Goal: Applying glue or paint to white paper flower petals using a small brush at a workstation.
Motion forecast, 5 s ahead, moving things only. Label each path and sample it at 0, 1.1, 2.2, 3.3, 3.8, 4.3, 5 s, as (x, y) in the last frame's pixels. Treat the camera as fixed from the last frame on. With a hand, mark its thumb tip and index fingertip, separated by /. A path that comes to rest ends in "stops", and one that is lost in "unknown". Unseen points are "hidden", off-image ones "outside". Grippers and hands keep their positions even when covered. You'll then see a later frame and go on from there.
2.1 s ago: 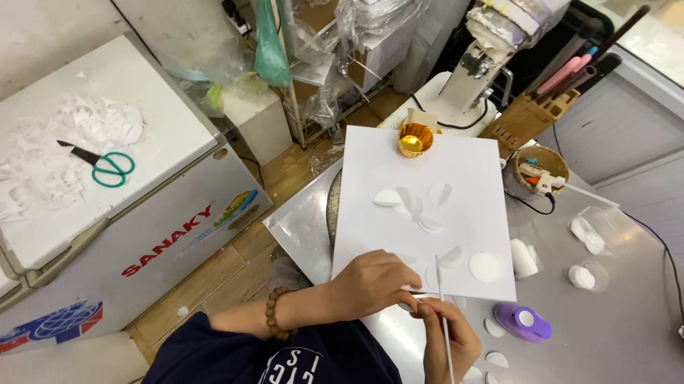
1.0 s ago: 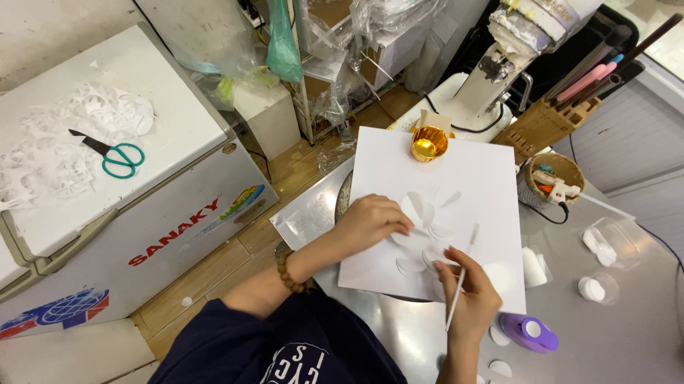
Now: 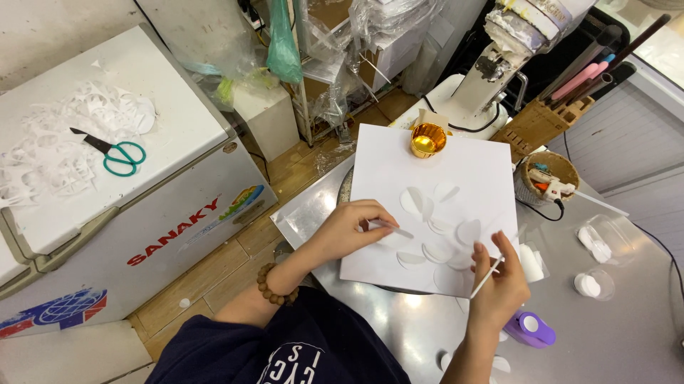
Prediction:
thin white paintbrush: (492, 269) (504, 324) (491, 316) (481, 313) (479, 321) (463, 324) (488, 322)
layered white paper petal: (395, 229) (477, 292) (462, 277) (458, 301) (449, 312) (449, 300) (429, 284)
folded white paper petal: (446, 192) (443, 193) (444, 277) hidden hidden hidden hidden
left hand: (390, 232)/(395, 227) (436, 178)/(435, 176) (440, 266)/(440, 258) (439, 315)/(438, 310) (426, 333)/(444, 307) (427, 319)/(441, 291) (409, 267)/(432, 269)
right hand: (481, 245)/(499, 233) (487, 302)/(493, 298) (473, 292)/(476, 286) (463, 302)/(472, 293) (463, 322)/(466, 300) (426, 329)/(442, 311) (445, 309)/(463, 302)

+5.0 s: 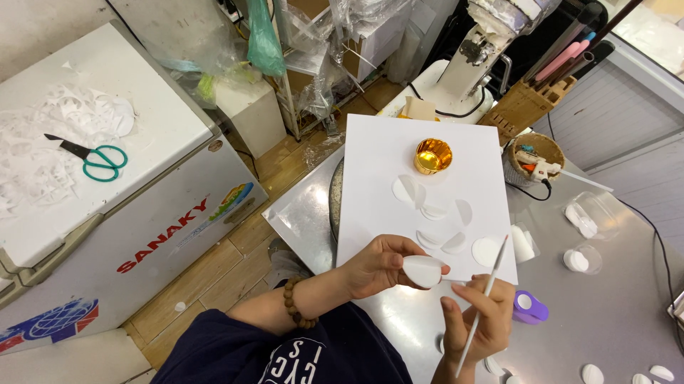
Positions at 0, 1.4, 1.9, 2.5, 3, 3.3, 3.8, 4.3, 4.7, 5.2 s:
thin white paintbrush: (482, 304) (485, 148) (483, 305) (494, 302) (483, 287) (409, 279) (455, 322) (445, 313) (448, 313) (466, 311)
layered white paper petal: (422, 271) (394, 249) (417, 251) (422, 266) (389, 237) (377, 227) (414, 272) (418, 272) (416, 281) (413, 301)
left hand: (402, 256)/(424, 256) (373, 242)/(392, 237) (398, 241)/(412, 240) (401, 254)/(422, 255) (381, 240)/(390, 228) (362, 228)/(373, 218) (397, 278)/(408, 259) (403, 285)/(411, 263) (406, 269)/(417, 271) (405, 310)/(410, 300)
right hand: (439, 295)/(456, 286) (451, 147)/(456, 149) (481, 313)/(475, 289) (478, 297)/(471, 277) (451, 270)/(456, 265) (393, 279)/(393, 255) (431, 292)/(430, 294) (426, 281)/(420, 287) (423, 283)/(422, 286) (416, 316)/(436, 311)

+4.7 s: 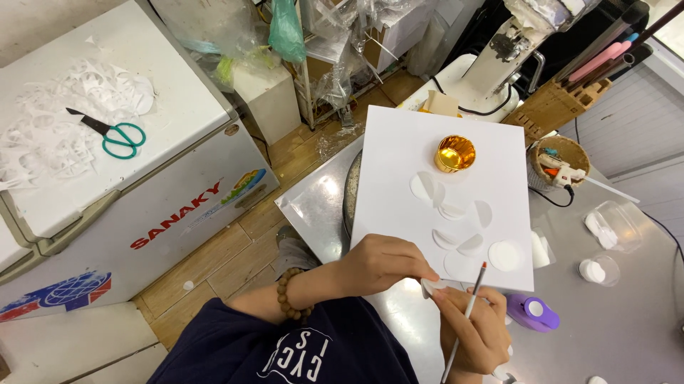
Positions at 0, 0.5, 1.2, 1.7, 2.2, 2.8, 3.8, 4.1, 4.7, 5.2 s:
thin white paintbrush: (464, 321) (483, 320) (496, 222) (504, 178) (488, 304) (535, 296) (487, 311) (511, 337) (500, 335) (500, 333)
layered white paper petal: (432, 286) (427, 306) (412, 255) (394, 236) (420, 261) (417, 256) (419, 260) (417, 264) (468, 325) (467, 317)
left hand: (421, 273)/(433, 275) (419, 315)/(424, 305) (408, 256)/(410, 245) (389, 231)/(395, 229) (413, 249)/(420, 248) (407, 247)/(415, 244) (411, 248)/(417, 245) (413, 253)/(422, 250) (436, 213)/(445, 210) (432, 199)/(432, 191)
right hand: (438, 288)/(438, 291) (429, 322)/(450, 317) (492, 214)/(479, 193) (485, 153)/(475, 157) (477, 300)/(476, 280) (505, 274)/(507, 275) (481, 301)/(490, 297) (490, 335)/(482, 321) (480, 330)/(479, 323) (481, 319)/(478, 317)

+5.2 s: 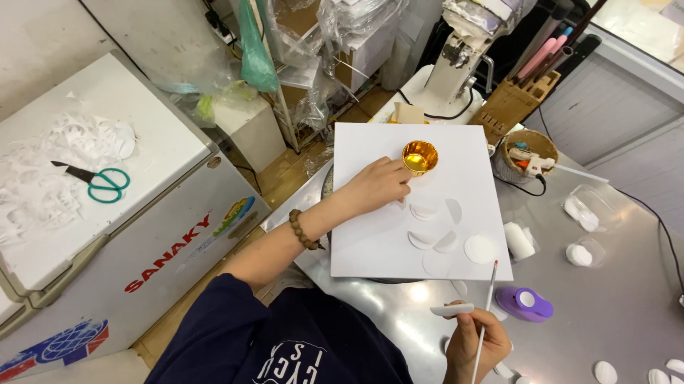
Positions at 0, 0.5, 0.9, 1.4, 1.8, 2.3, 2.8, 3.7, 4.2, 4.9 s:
thin white paintbrush: (484, 322) (482, 302) (483, 298) (479, 300) (481, 301) (473, 311) (463, 297) (462, 301) (466, 306) (509, 352)
layered white paper petal: (451, 310) (442, 273) (444, 269) (448, 269) (434, 274) (422, 298) (427, 292) (429, 294) (428, 296) (483, 324)
folded white paper petal: (403, 198) (439, 253) hidden hidden hidden hidden hidden hidden hidden hidden
left hand: (402, 201)/(400, 193) (432, 247)/(426, 249) (433, 258)/(420, 263) (444, 277)/(433, 272) (429, 263)/(436, 255) (428, 302)/(432, 290) (419, 294)/(431, 275) (409, 323)/(440, 272) (411, 320)/(435, 277) (399, 268)/(414, 243)
right hand: (464, 311)/(462, 309) (454, 277)/(458, 277) (454, 272)/(458, 272) (452, 276)/(457, 277) (447, 277)/(454, 275) (432, 305)/(447, 298) (438, 294)/(445, 293) (434, 306)/(445, 306) (439, 313)/(450, 314) (485, 337)/(495, 337)

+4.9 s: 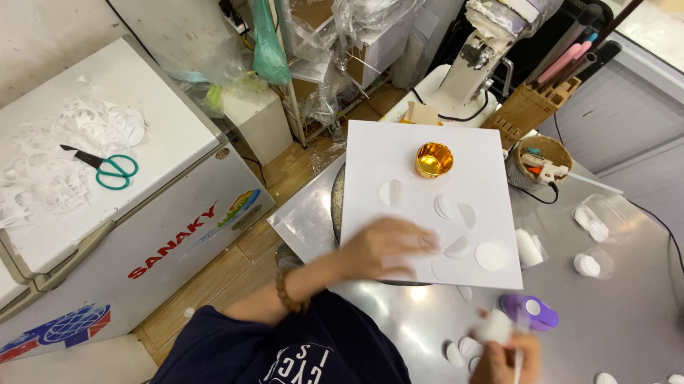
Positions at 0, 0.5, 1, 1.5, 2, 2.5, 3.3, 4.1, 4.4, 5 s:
thin white paintbrush: (518, 357) (542, 369) (563, 379) (447, 318) (513, 349) (519, 329) (460, 322) (472, 317) (470, 312) (488, 170)
layered white paper petal: hidden (386, 191) (390, 191) (409, 294) (477, 317) (489, 294) (436, 325) (432, 299) (430, 306) (394, 256)
folded white paper petal: (465, 215) (465, 215) (465, 215) (465, 215) (470, 207) (488, 285) hidden hidden hidden hidden
left hand: (412, 269)/(429, 244) (388, 201)/(398, 184) (385, 198)/(383, 190) (417, 312)/(421, 284) (459, 195)/(470, 194) (473, 268)/(479, 263) (427, 304)/(441, 305) (417, 318)/(426, 292) (413, 326)/(424, 296) (377, 251)/(394, 249)

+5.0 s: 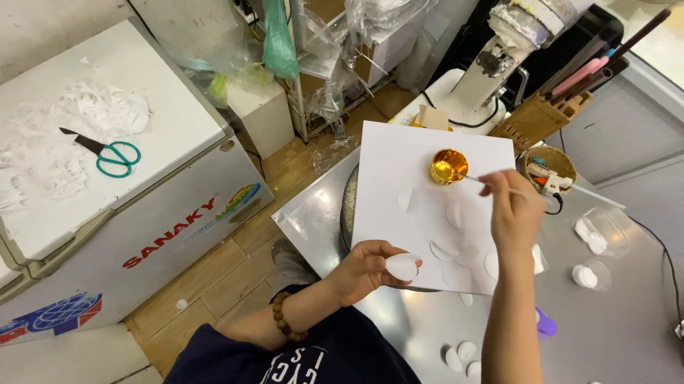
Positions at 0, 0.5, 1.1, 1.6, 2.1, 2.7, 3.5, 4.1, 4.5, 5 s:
thin white paintbrush: (502, 188) (537, 272) (508, 335) (522, 337) (499, 267) (474, 303) (469, 303) (479, 168) (496, 304) (487, 323)
layered white paper petal: (402, 267) (405, 256) (429, 287) (420, 281) (406, 264) (428, 278) (433, 290) (401, 251) (415, 265) (417, 273)
folded white paper petal: (468, 255) (468, 255) (468, 255) (468, 255) (471, 250) (445, 284) hidden hidden hidden hidden
left hand: (386, 260)/(401, 259) (387, 247)/(400, 248) (412, 274)/(422, 279) (408, 275)/(419, 268) (395, 269)/(402, 248) (409, 293)/(420, 269) (423, 292)/(420, 271) (392, 241)/(397, 237) (404, 251)/(411, 247) (407, 261)/(416, 257)
right hand: (496, 175)/(485, 183) (522, 254)/(506, 252) (499, 327)/(486, 313) (505, 314)/(506, 305) (460, 265)/(486, 261) (424, 294)/(462, 296) (410, 300)/(446, 298) (460, 165)/(463, 166) (482, 291)/(480, 275) (470, 318)/(469, 299)

